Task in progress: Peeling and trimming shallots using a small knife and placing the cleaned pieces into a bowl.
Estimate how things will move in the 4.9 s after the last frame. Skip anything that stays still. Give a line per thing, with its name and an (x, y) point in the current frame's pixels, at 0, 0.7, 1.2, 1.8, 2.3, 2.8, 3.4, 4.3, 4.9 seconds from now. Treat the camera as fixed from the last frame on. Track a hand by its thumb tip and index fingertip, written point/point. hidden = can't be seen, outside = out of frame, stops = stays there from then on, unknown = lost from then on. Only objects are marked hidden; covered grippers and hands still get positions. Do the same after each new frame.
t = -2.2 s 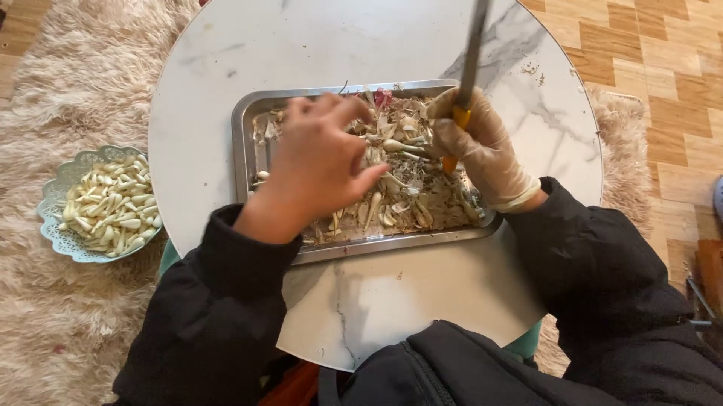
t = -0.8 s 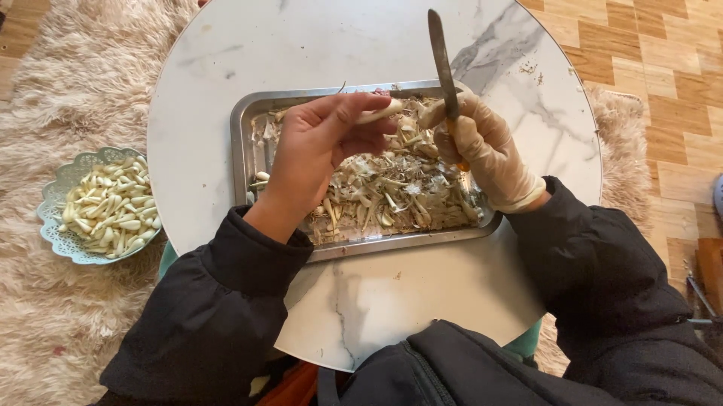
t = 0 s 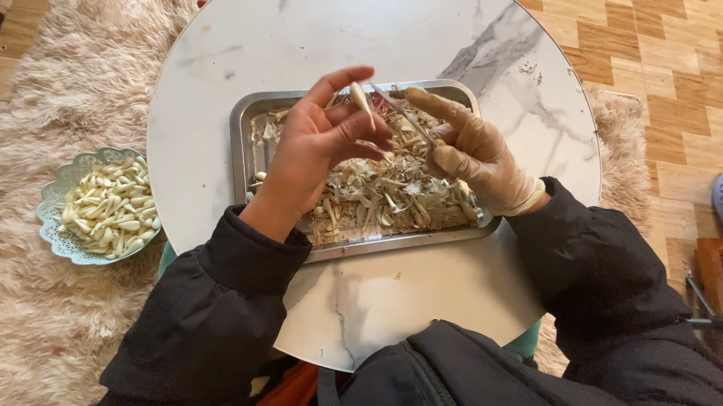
small knife with yellow handle: (420, 131) (399, 166) (393, 161) (393, 159) (395, 159) (396, 161) (415, 127) (399, 150) (401, 149)
slender white shallot: (361, 100) (369, 118) (369, 125) (371, 129) (374, 131) (376, 135) (379, 142) (374, 125) (376, 129)
left hand: (370, 117)/(371, 67) (368, 122)/(376, 91) (371, 126)/(377, 101) (373, 122)/(376, 106) (376, 126)/(381, 110) (375, 129)/(382, 114) (377, 136)/(385, 117) (379, 133)/(383, 94) (376, 136)/(386, 101)
right hand: (434, 154)/(413, 96) (416, 183)/(383, 147) (417, 188)/(390, 155) (414, 177)/(387, 151) (414, 176)/(390, 152) (416, 185)/(388, 148) (434, 150)/(416, 123) (415, 180)/(388, 137) (418, 174)/(392, 141)

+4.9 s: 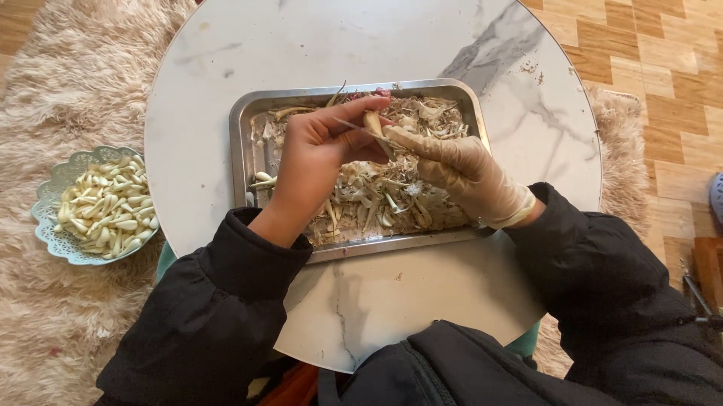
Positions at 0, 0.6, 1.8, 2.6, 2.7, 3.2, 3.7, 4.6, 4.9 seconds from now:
slender white shallot: (375, 127) (380, 131) (378, 121) (375, 129) (374, 130) (378, 132) (384, 138) stops
left hand: (375, 135)/(385, 99) (376, 143)/(391, 106) (376, 136)/(379, 93) (361, 151)/(371, 100) (373, 138)/(373, 105) (378, 139)/(376, 105) (377, 143)/(378, 114) (377, 147)/(378, 123) (378, 141)/(374, 114)
right hand: (417, 173)/(391, 140) (415, 177)/(396, 134) (419, 166)/(397, 113) (418, 185)/(389, 142) (416, 184)/(386, 145) (422, 177)/(403, 114) (426, 170)/(402, 121) (418, 172)/(403, 137) (421, 176)/(393, 127)

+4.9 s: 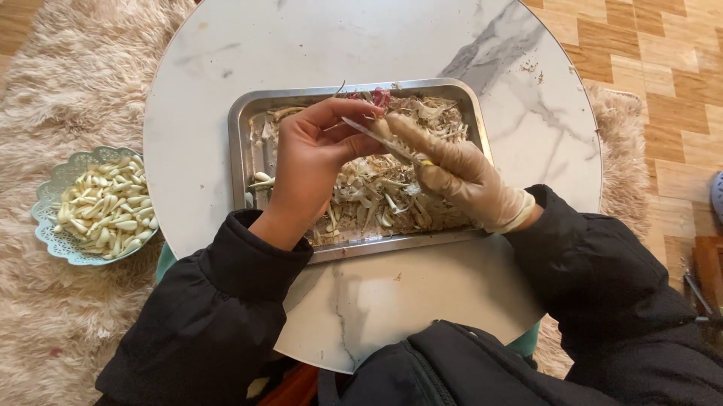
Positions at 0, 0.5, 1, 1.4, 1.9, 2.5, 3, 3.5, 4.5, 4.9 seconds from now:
small knife with yellow handle: (403, 153) (399, 142) (402, 131) (407, 113) (400, 164) (401, 153) (405, 153) (394, 143) (401, 169) (393, 157)
slender white shallot: (386, 136) (389, 142) (394, 142) (384, 140) (387, 136) (384, 127) (384, 126) (381, 123) (381, 133) (379, 135)
left hand: (378, 141)/(375, 113) (378, 141)/(377, 115) (378, 132)/(383, 98) (380, 141)/(387, 109) (375, 149)/(381, 111) (375, 135)/(373, 109) (372, 135)/(373, 96) (375, 136)/(379, 96) (365, 154)/(377, 109) (373, 146)/(376, 111)
right hand: (421, 176)/(394, 126) (414, 172)/(397, 131) (415, 164)/(404, 125) (425, 155)/(423, 117) (417, 184)/(392, 121) (418, 180)/(391, 125) (423, 176)/(402, 113) (417, 177)/(394, 134) (419, 193)/(393, 132) (414, 188)/(388, 144)

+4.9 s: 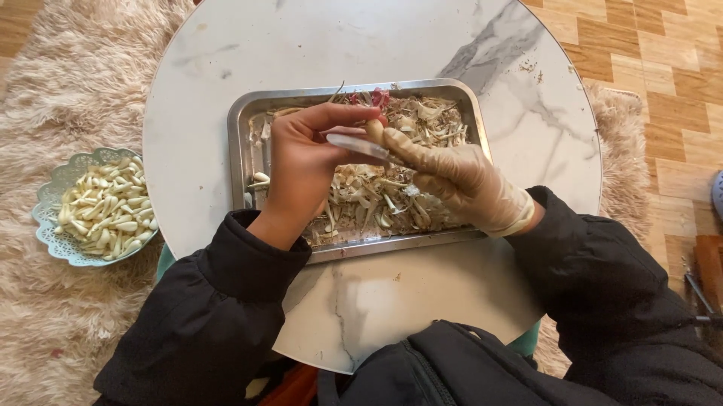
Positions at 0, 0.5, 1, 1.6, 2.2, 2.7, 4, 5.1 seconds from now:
small knife with yellow handle: (392, 157) (401, 168) (392, 156) (396, 142) (402, 123) (406, 114) (407, 145) (407, 155)
slender white shallot: (377, 134) (378, 133) (380, 137) (389, 150) (394, 143) (389, 148) (385, 132) (388, 144)
left hand: (371, 145)/(374, 110) (362, 149)/(372, 109) (376, 150)/(376, 115) (383, 146)/(385, 108) (385, 152)/(393, 114) (389, 162)/(398, 116) (378, 138)/(385, 120) (376, 149)/(388, 130)
right hand: (413, 188)/(386, 144) (416, 184)/(390, 135) (410, 184)/(389, 143) (420, 171)/(399, 128) (421, 163)/(409, 118) (422, 154)/(415, 110) (430, 176)/(416, 138) (427, 182)/(403, 133)

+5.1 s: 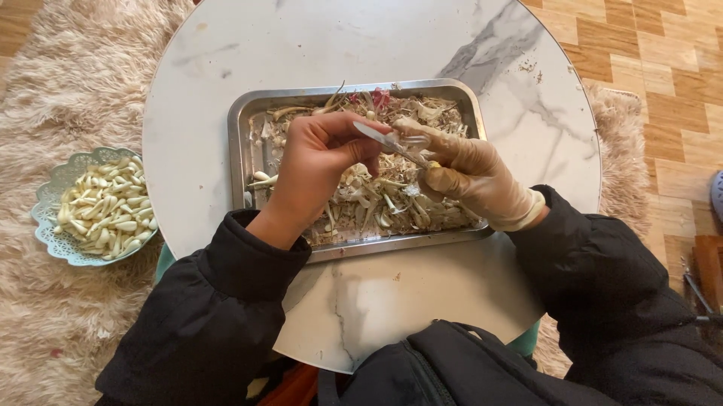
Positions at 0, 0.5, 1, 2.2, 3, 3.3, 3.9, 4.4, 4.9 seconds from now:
small knife with yellow handle: (408, 153) (405, 166) (403, 166) (410, 159) (402, 169) (401, 168) (419, 158) (431, 134) (410, 169)
slender white shallot: (389, 142) (394, 157) hidden (396, 151) hidden hidden (397, 178) (397, 167) (398, 158)
left hand: (377, 147)/(389, 129) (388, 160)/(392, 148) (391, 166)/(395, 155) (386, 153)/(392, 140) (390, 169)/(391, 156) (392, 174)/(394, 160) (396, 173)/(398, 169) (395, 163)/(404, 155) (384, 165)/(395, 147)
right hand: (428, 181)/(403, 131) (423, 187)/(425, 174) (410, 189)/(427, 176) (432, 182)/(411, 136) (424, 182)/(416, 169) (421, 187)/(420, 173) (435, 169)/(430, 173) (444, 150)/(418, 140) (431, 188)/(403, 141)

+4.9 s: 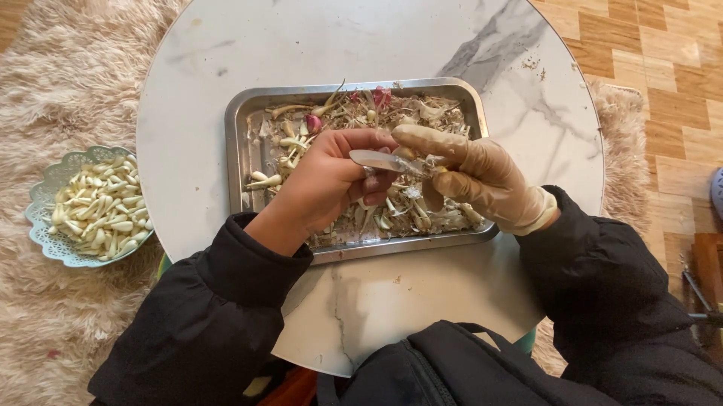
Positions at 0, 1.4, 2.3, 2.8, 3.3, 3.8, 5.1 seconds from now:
small knife with yellow handle: (413, 168) (398, 190) (411, 181) (419, 140) (428, 150) (438, 144) (425, 131)
slender white shallot: (400, 156) hidden hidden (399, 172) (400, 151) (385, 136) (389, 131)
left hand: (386, 163)/(398, 145) (400, 181)/(409, 182) (394, 159)/(412, 165) (397, 154)/(416, 157) (399, 165)/(409, 141) (388, 153)/(381, 102) (385, 144)/(381, 108)
right hand: (434, 187)/(406, 139) (419, 198)/(409, 191) (437, 196)/(407, 151) (444, 166)/(426, 135) (446, 178)/(424, 100) (456, 162)/(427, 98) (442, 166)/(425, 119)

